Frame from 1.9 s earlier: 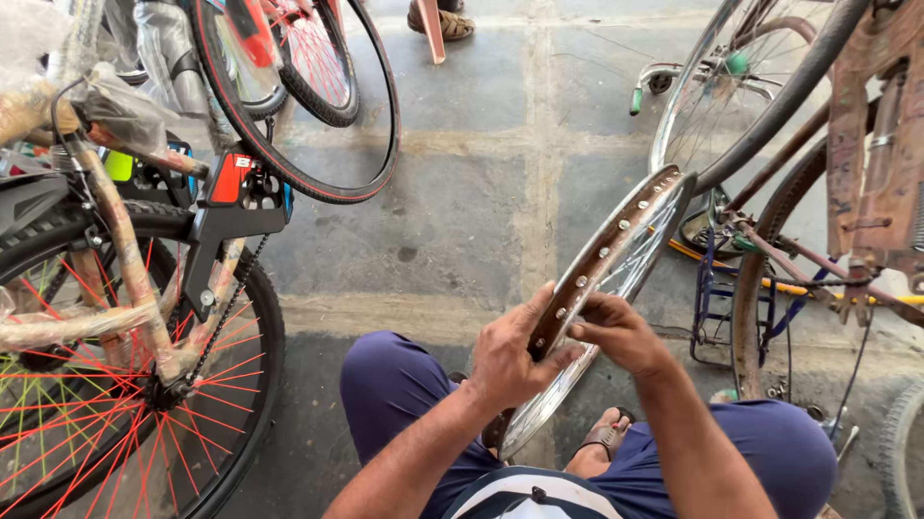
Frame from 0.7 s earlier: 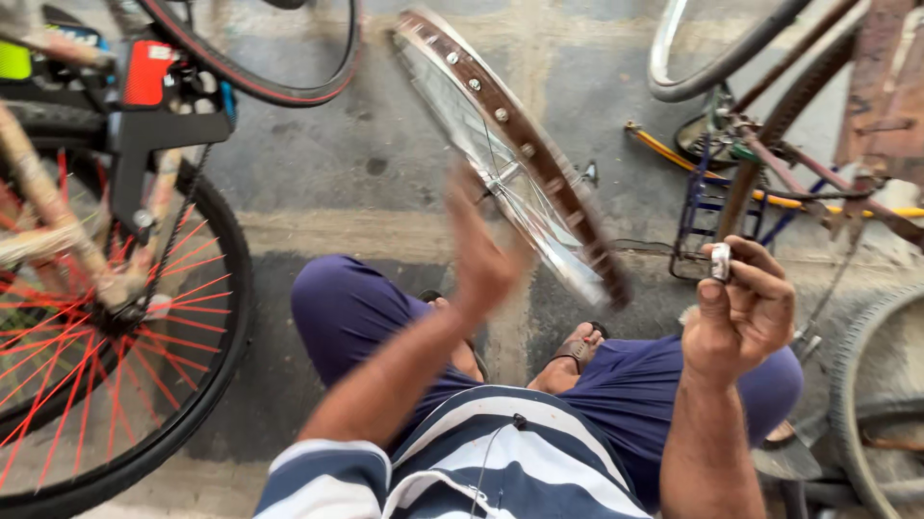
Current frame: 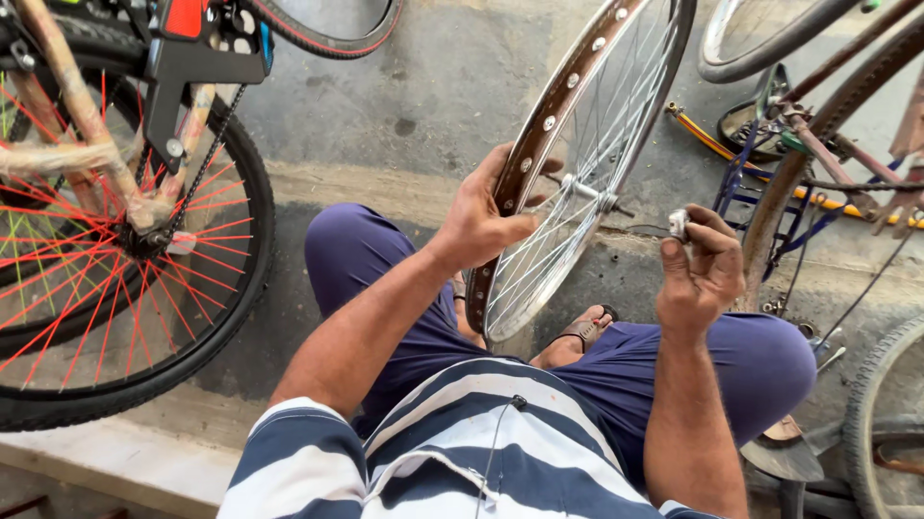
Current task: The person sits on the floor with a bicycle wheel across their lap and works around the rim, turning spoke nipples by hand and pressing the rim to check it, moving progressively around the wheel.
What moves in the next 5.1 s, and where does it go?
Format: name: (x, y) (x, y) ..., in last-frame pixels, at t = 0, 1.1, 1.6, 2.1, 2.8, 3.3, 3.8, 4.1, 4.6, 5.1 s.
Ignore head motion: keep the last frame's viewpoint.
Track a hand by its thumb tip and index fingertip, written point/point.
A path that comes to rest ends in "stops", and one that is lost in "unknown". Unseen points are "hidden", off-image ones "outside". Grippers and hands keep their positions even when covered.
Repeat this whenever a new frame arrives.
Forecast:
tireless spoked bicycle wheel with rusty rim: (580, 182) (573, 175) (562, 178) (566, 169) (505, 126) (488, 148) (490, 146) (490, 144) (486, 132) (473, 134)
small silver spoke wrench: (679, 225) (636, 211) (636, 217) (582, 217) (507, 158) hidden hidden hidden (485, 199) hidden
left hand: (534, 219)/(541, 149) (533, 172)/(545, 144) (545, 135)/(566, 100) (545, 214)/(537, 126) (475, 167)/(471, 81) (455, 171)/(452, 84) (447, 195)/(438, 102) (435, 225)/(430, 129) (438, 237)/(429, 134) (435, 235)/(430, 134)
right hand: (668, 239)/(690, 228) (632, 207)/(641, 201) (629, 217)/(642, 215) (575, 224)/(595, 209) (498, 154)/(500, 130) (482, 144)/(496, 112) (469, 180)/(477, 155) (462, 188)/(472, 163) (466, 205)/(471, 177) (458, 224)/(454, 197)

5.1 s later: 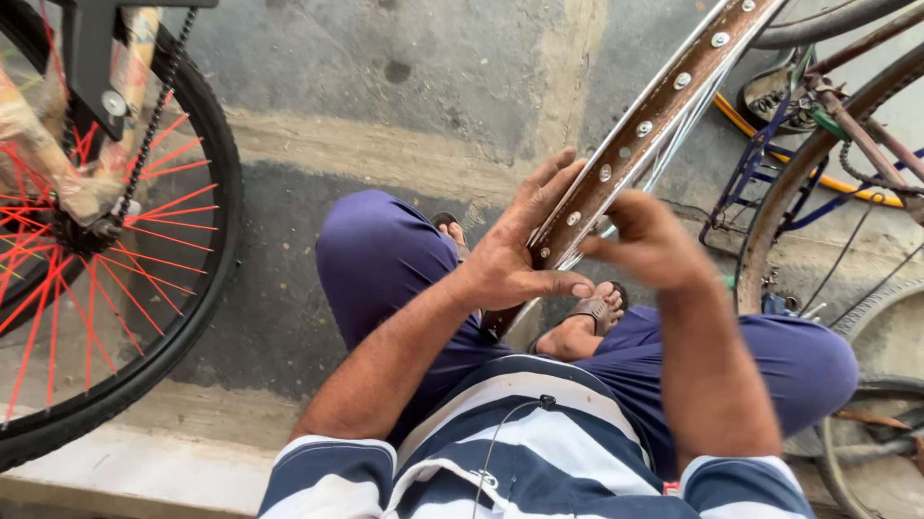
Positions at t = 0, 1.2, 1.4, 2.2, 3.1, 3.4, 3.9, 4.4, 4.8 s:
tireless spoked bicycle wheel with rusty rim: (624, 161) (635, 160) (632, 158) (635, 160) (646, 167) (649, 165) (631, 184) (648, 179) (653, 176)
small silver spoke wrench: hidden (602, 236) (602, 236) (601, 236) (597, 223) (596, 219) (604, 206) (612, 194) (599, 221)
left hand: (589, 296)/(581, 165) (590, 298)/(582, 168) (589, 296)/(581, 164) (592, 299)/(583, 168) (593, 293)/(582, 165) (589, 288)/(580, 164) (603, 236)/(613, 126) (573, 274)/(596, 170) (587, 280)/(593, 173)
right hand: (575, 259)/(568, 224) (589, 205)/(626, 214) (584, 248)/(585, 196) (591, 206)/(627, 220) (572, 215)/(590, 199) (562, 250)/(543, 219) (579, 228)/(573, 200) (614, 197)/(596, 184) (578, 219)/(588, 180)

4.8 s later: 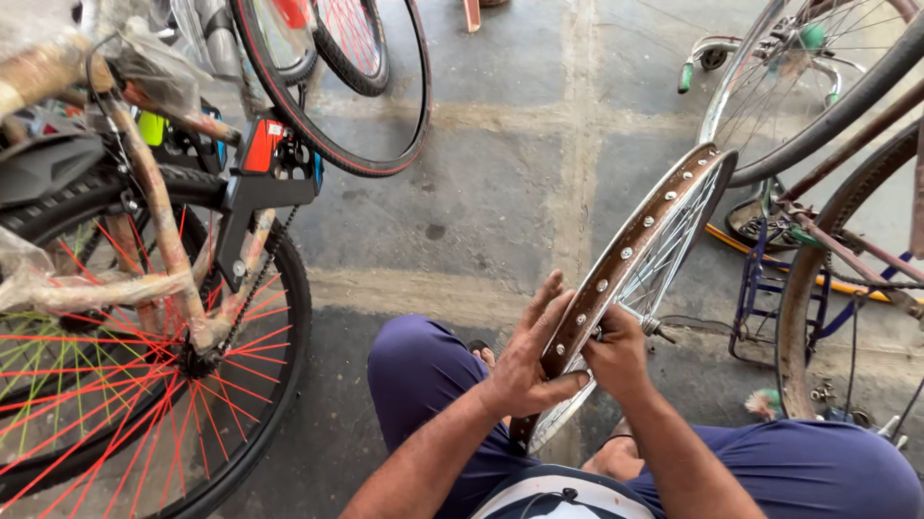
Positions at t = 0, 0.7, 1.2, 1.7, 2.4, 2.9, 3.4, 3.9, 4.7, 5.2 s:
right hand: (578, 332)/(580, 300) (583, 336)/(583, 314) (582, 328)/(592, 302) (586, 336)/(595, 311) (586, 337)/(596, 318) (627, 319)/(614, 307) (593, 332)/(614, 316) (585, 333)/(585, 301) (581, 319)/(594, 296) (582, 356)/(570, 325)

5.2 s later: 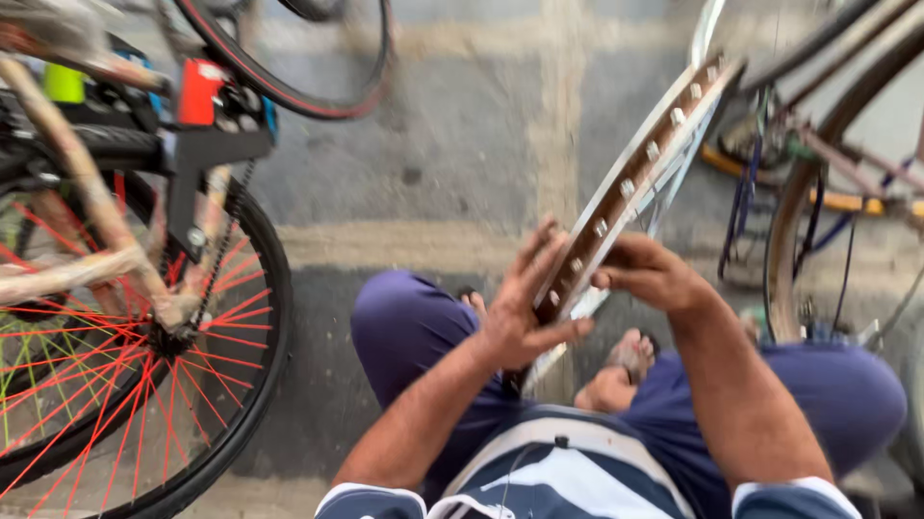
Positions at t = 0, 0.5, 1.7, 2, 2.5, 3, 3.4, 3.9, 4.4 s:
tireless spoked bicycle wheel with rusty rim: (624, 219) (618, 220) (621, 211) (620, 213) (613, 210) (616, 218) (625, 228) (629, 221) (625, 241)
small silver spoke wrench: hidden hidden (611, 276) (608, 278) (602, 281) (605, 271) (638, 257) (597, 275) (583, 279)
left hand: (587, 325)/(563, 237) (589, 326)/(568, 237) (587, 324)/(566, 234) (587, 323)/(565, 236) (585, 320)/(560, 233) (593, 306)/(567, 214) (593, 302)/(581, 209) (571, 330)/(557, 242) (571, 333)/(556, 245)
right hand: (584, 292)/(569, 260) (582, 271)/(585, 245) (583, 290)/(573, 269) (577, 277)/(571, 256) (587, 269)/(602, 253) (584, 286)/(592, 240) (601, 265)/(626, 242) (590, 289)/(601, 256) (564, 287)/(573, 258)

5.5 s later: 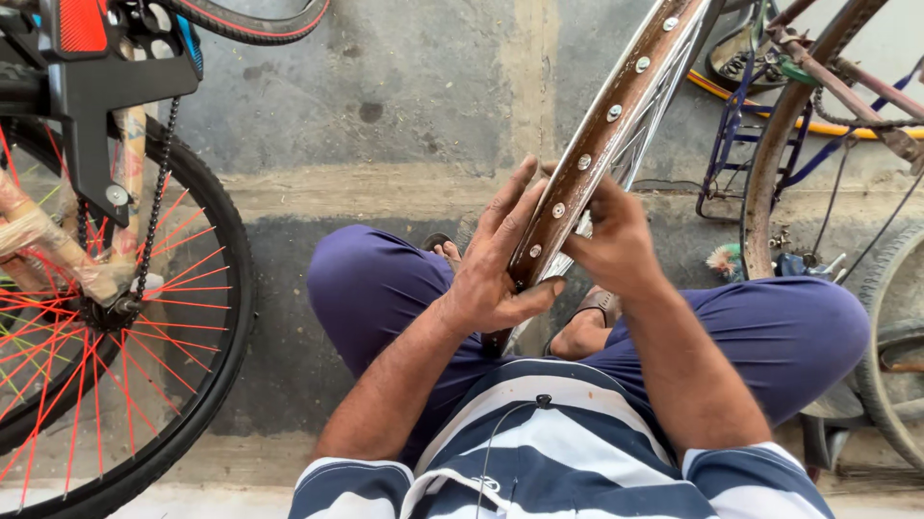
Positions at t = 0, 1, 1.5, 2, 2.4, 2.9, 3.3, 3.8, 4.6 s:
tireless spoked bicycle wheel with rusty rim: (599, 156) (605, 158) (605, 159) (604, 165) (615, 165) (613, 170) (612, 166) (627, 157) (624, 150)
small silver spoke wrench: (583, 225) (609, 226) (598, 221) (606, 219) (611, 218) (608, 224) (606, 229) (621, 219) hidden
left hand: (554, 282)/(539, 181) (562, 287)/(550, 182) (573, 288)/(551, 184) (564, 284)/(553, 181) (565, 285)/(557, 180) (562, 288)/(555, 187) (575, 281)/(562, 174) (569, 268)/(556, 168) (562, 280)/(548, 184)
right hand: (562, 233)/(571, 182) (581, 205)/(604, 188) (579, 238)/(570, 214) (572, 202)/(585, 177) (580, 207)/(600, 174) (572, 217)/(576, 198) (585, 209)/(617, 202) (595, 217)/(604, 196) (564, 234)/(569, 217)

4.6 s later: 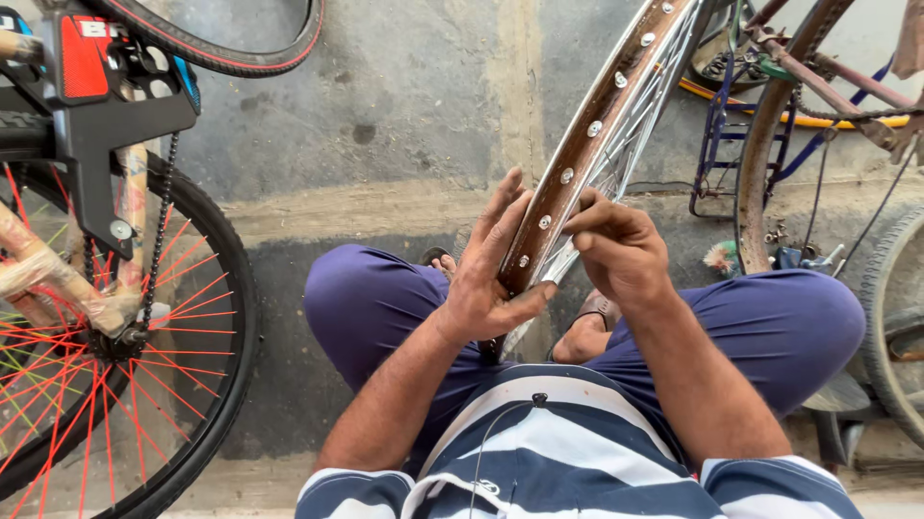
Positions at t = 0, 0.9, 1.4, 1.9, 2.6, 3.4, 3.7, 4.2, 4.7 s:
tireless spoked bicycle wheel with rusty rim: (599, 156) (591, 198) (586, 167) (583, 159) (599, 161) (572, 201) (572, 203) (548, 247) (587, 188)
small silver spoke wrench: hidden (559, 238) (566, 234) hidden hidden (582, 234) (579, 237) (589, 231) hidden
left hand: (549, 285)/(526, 193) (547, 294)/(521, 208) (546, 285)/(528, 192) (547, 283)/(528, 186) (548, 288)/(531, 195) (548, 293)/(523, 207) (565, 297)/(528, 205) (564, 298)/(522, 218) (563, 287)/(532, 201)
right hand: (550, 241)/(552, 224) (531, 243)/(545, 211) (555, 240)/(562, 202) (562, 232)/(553, 204) (547, 256)/(536, 218) (550, 237)/(560, 206) (559, 264)/(559, 223) (561, 228)/(583, 213) (615, 204)/(596, 198)

